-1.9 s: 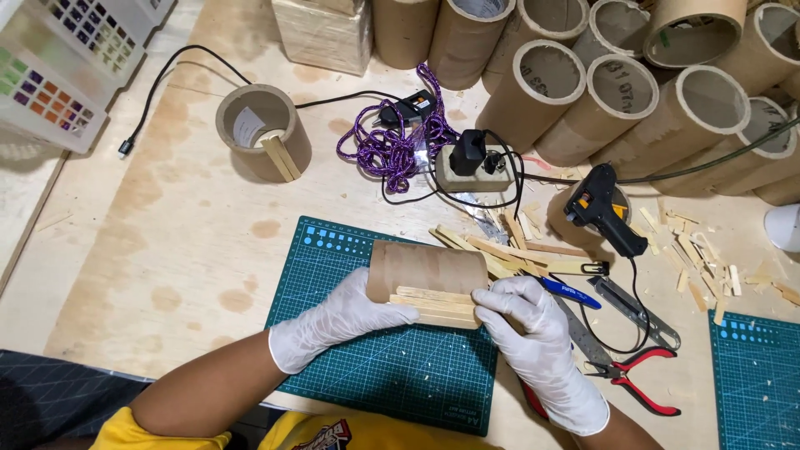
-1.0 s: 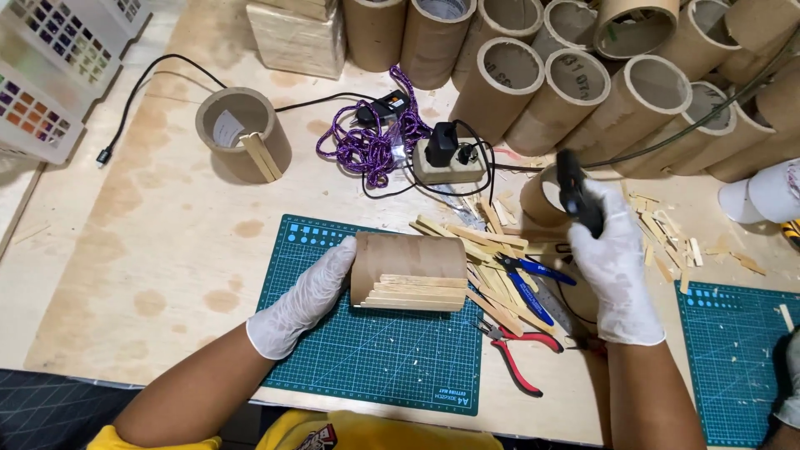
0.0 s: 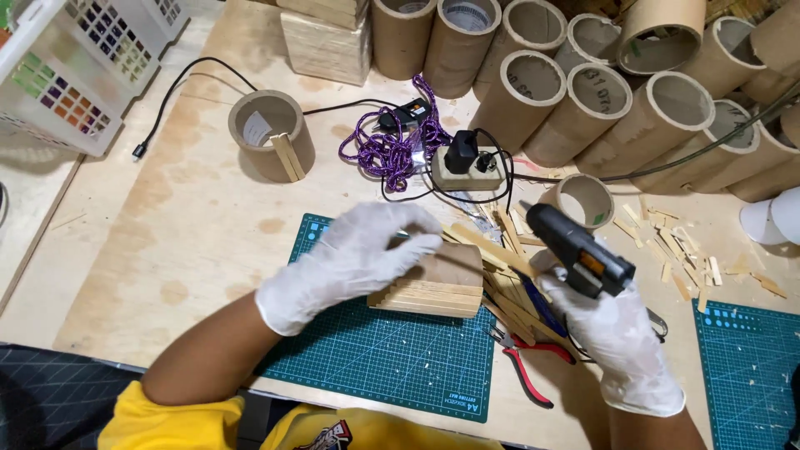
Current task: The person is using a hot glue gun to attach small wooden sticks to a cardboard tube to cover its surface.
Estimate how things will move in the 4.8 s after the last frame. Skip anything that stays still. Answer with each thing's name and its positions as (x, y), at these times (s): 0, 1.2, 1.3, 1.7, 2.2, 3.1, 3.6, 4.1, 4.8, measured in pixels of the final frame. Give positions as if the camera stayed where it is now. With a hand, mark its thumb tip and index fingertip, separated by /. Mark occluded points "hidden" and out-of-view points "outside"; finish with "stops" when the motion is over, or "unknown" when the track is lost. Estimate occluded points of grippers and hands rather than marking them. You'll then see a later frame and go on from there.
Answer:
black hot glue gun: (576, 247) (513, 297) (511, 297) (511, 295) (509, 299) (507, 303) (513, 301) (520, 299) (603, 200)
tan wooden craft stick: (490, 246) (478, 240) (479, 240) (479, 241) (480, 242) (480, 243) (479, 240) (478, 237) (475, 225)
left hand: (437, 240)/(438, 241) (421, 234)/(414, 257) (421, 236)/(414, 258) (420, 238)/(416, 258) (422, 240)/(418, 258) (423, 239)/(416, 254) (419, 236)/(414, 253) (416, 238)/(417, 251) (419, 223)/(415, 244)
right hand: (540, 275)/(549, 257) (495, 323)/(499, 313) (493, 324)/(496, 307) (493, 322)/(494, 313) (491, 328)/(493, 298) (490, 333)/(498, 301) (492, 326)/(500, 307) (500, 325)/(507, 304) (588, 219)/(604, 193)

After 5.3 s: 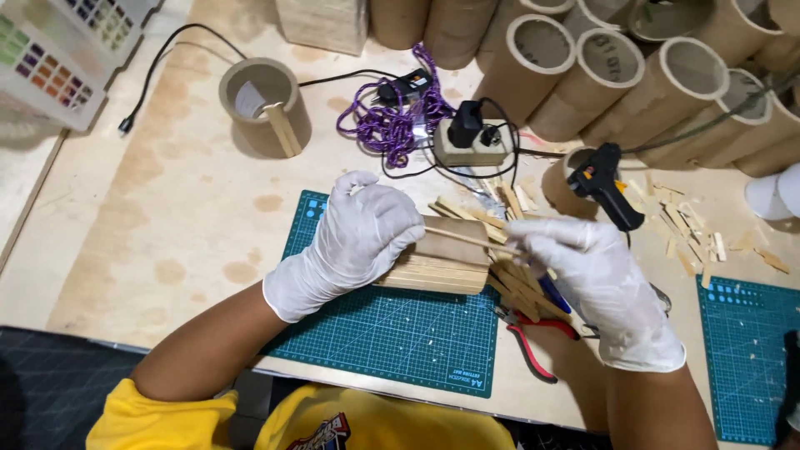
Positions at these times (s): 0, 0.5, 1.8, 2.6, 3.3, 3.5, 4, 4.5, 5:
tan wooden craft stick: (469, 239) (449, 250) (432, 252) (430, 253) (432, 255) (434, 255) (431, 256) (429, 260) (410, 258)
left hand: (418, 224)/(416, 221) (403, 253)/(404, 233) (367, 246)/(366, 218) (385, 252)/(389, 229) (383, 253)/(387, 240) (378, 244)/(387, 223) (377, 255)/(382, 207) (385, 260)/(382, 205) (397, 249)/(381, 190)
right hand: (525, 242)/(510, 229) (504, 268)/(495, 246) (481, 259)/(483, 246) (478, 260)/(478, 250) (481, 265)/(477, 245) (496, 266)/(489, 238) (478, 252)/(506, 218) (473, 260)/(506, 223) (419, 319)/(410, 273)

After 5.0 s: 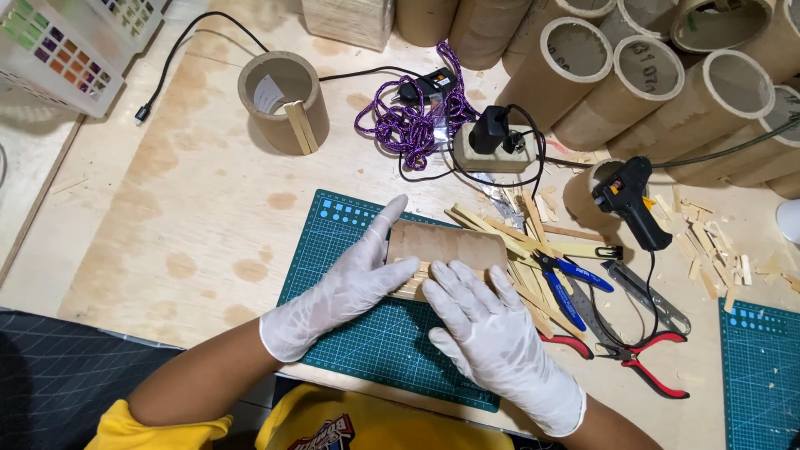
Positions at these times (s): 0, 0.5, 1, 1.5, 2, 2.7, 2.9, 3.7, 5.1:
tan wooden craft stick: (428, 269) (436, 271) (435, 269) (434, 265) (442, 254) (443, 244) (446, 247) (453, 254) (452, 259)
left hand: (416, 261)/(401, 196) (425, 268)/(408, 196) (425, 270)/(409, 197) (426, 264)/(414, 196) (426, 245)/(423, 193) (434, 230)/(433, 180) (434, 231)/(433, 180) (435, 249)/(430, 182) (432, 249)/(433, 180)
right hand: (432, 329)/(427, 284) (430, 332)/(432, 284) (437, 323)/(435, 283) (435, 315)/(435, 278) (474, 328)/(467, 272) (467, 294)/(467, 255) (479, 303)/(480, 250) (512, 273)/(516, 217) (495, 279)/(493, 225)

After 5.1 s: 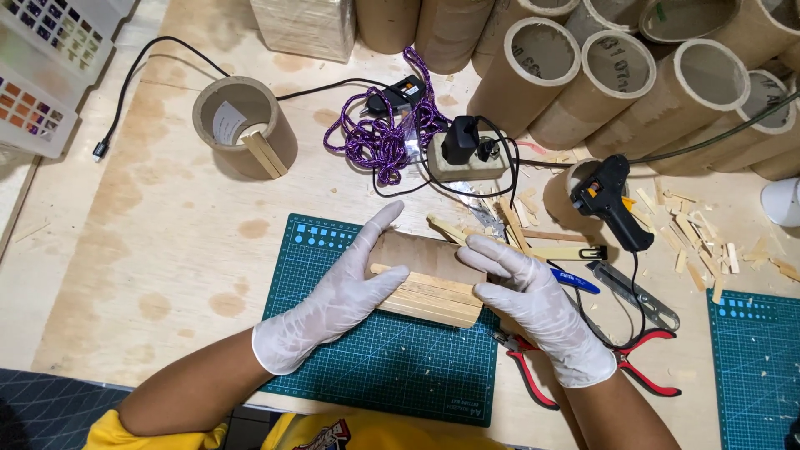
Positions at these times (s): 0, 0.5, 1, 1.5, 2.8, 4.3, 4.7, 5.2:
cardboard tube partly covered with wooden sticks: (426, 278) (425, 284) (430, 291) (426, 290) (422, 311) stops
black hot glue gun: (610, 199) (610, 199) (610, 199) (610, 199) (610, 199) (615, 199) (543, 278) (528, 272)
tan wooden craft stick: (428, 280) (426, 285) (433, 294) (429, 290) (420, 326) stops
left hand: (405, 273)/(401, 200) (406, 279)/(402, 206) (410, 277)/(410, 209) (400, 265)/(401, 197) (411, 256)/(422, 219) (425, 236)/(424, 241) (435, 242)/(433, 250) (434, 244)/(432, 253)
right hand: (474, 294)/(470, 239) (470, 295)/(472, 237) (469, 295)/(467, 234) (564, 305)/(560, 291) (530, 254)/(521, 238) (617, 240)/(642, 187) (538, 305)/(528, 278) (521, 298)/(527, 272)

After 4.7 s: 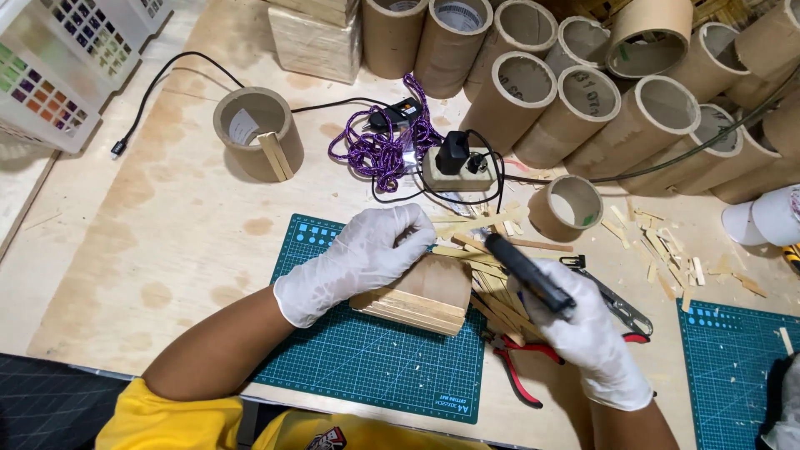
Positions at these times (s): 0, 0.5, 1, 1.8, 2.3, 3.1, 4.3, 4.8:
black hot glue gun: (528, 273) (514, 269) (514, 267) (510, 271) (508, 271) (522, 266) (580, 190) (582, 198)
pale yellow wooden craft stick: (478, 224) (475, 222) (476, 222) (475, 224) (476, 224) (473, 221) (484, 235) (470, 246)
right hand: (523, 298)/(513, 271) (507, 294)/(513, 269) (505, 288)/(508, 277) (494, 298)/(501, 276) (496, 301)/(504, 276) (501, 297)/(511, 273) (588, 219)/(581, 195) (513, 264)/(508, 247)

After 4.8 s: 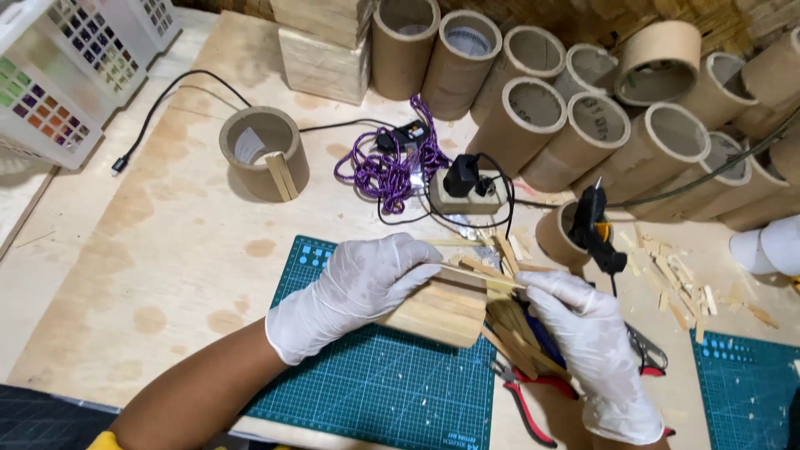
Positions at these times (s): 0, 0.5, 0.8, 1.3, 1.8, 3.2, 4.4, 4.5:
cardboard tube partly covered with wooden sticks: (435, 306) (435, 306) (427, 284) (427, 284) (422, 280) (416, 283) (405, 277) (405, 277)
tan wooden craft stick: (438, 295) (438, 295) (430, 290) (429, 298) (428, 300) (424, 307) (401, 302) (397, 299)
pale yellow wooden craft stick: (480, 275) (436, 274) (443, 280) (439, 289) (436, 293) (430, 297) (413, 294) (409, 293)
left hand: (432, 268)/(434, 257) (371, 255)/(367, 230) (359, 280)/(391, 274) (392, 300)/(414, 286) (390, 301)/(412, 291) (387, 295)/(413, 287) (391, 304)/(414, 291) (392, 304)/(415, 289)
right hand: (524, 293)/(519, 276) (487, 300)/(480, 283) (493, 305)/(492, 289) (486, 314)/(486, 298) (485, 322)/(483, 303) (492, 326)/(475, 307) (430, 357)/(414, 311) (425, 359)/(406, 315)

